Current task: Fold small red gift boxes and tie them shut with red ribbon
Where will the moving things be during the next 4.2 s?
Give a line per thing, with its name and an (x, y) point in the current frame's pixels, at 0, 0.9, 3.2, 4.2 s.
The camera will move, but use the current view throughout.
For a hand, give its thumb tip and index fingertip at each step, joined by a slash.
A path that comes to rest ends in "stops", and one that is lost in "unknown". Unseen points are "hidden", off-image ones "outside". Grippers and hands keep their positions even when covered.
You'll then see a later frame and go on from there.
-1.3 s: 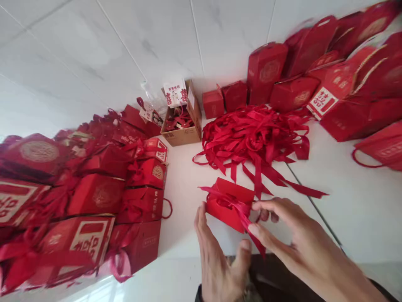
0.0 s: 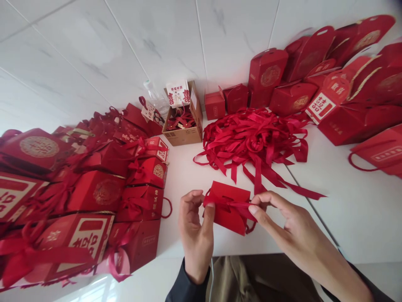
small red gift box with ribbon bow: (229, 207) (229, 211) (231, 215) (235, 216)
left hand: (210, 199)/(201, 194) (205, 194)/(213, 195) (209, 204)/(212, 200) (216, 211)/(214, 202)

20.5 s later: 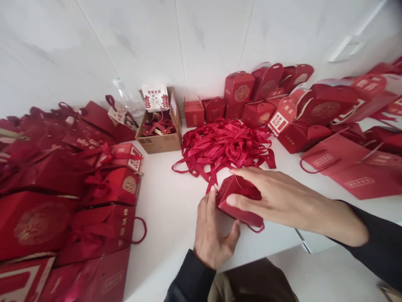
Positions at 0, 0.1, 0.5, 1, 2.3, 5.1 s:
small red gift box with rounded flaps and cord handle: (240, 201) (237, 201) (228, 203) (237, 217) (237, 217) (229, 221)
red satin ribbon: (334, 198) (328, 199) (302, 200) (303, 199) (300, 200) (266, 204)
left hand: (234, 220)/(215, 188) (228, 220)/(211, 191) (230, 222)/(218, 192) (225, 222)/(232, 207) (232, 218)/(239, 216) (214, 292)/(198, 256)
right hand: (225, 199)/(228, 182) (231, 185)/(230, 177) (246, 190)/(246, 200) (243, 195)/(263, 210) (237, 197)/(254, 214) (244, 214)/(236, 212)

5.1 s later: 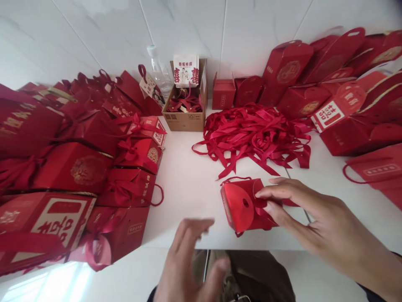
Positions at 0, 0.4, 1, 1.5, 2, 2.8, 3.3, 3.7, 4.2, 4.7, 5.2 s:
small red gift box with rounded flaps and cord handle: (247, 206) (251, 203) (250, 206) (248, 206) (251, 206) (247, 203) (251, 202) (258, 215) (258, 215) (271, 221) (286, 229)
red satin ribbon: (286, 202) (352, 212) (326, 208) (318, 206) (224, 204) (265, 202) (281, 208) (287, 216) (297, 221) (318, 237) (268, 168)
left hand: (220, 260)/(209, 227) (236, 214)/(229, 176) (232, 214)/(221, 180) (231, 216)/(222, 182) (196, 191)/(198, 200) (228, 214)/(230, 219) (223, 185)/(226, 189) (234, 193)/(236, 198) (234, 187)/(233, 190) (249, 189)/(234, 172) (274, 190)/(273, 205)
right hand: (266, 203)/(258, 200) (264, 201)/(262, 205) (251, 204)/(249, 213) (244, 204)/(241, 215) (242, 216)/(234, 193) (272, 209)/(264, 205) (296, 213)/(296, 224) (294, 218)/(287, 226) (306, 214)/(303, 235) (337, 231)/(320, 232) (338, 174)/(308, 140)

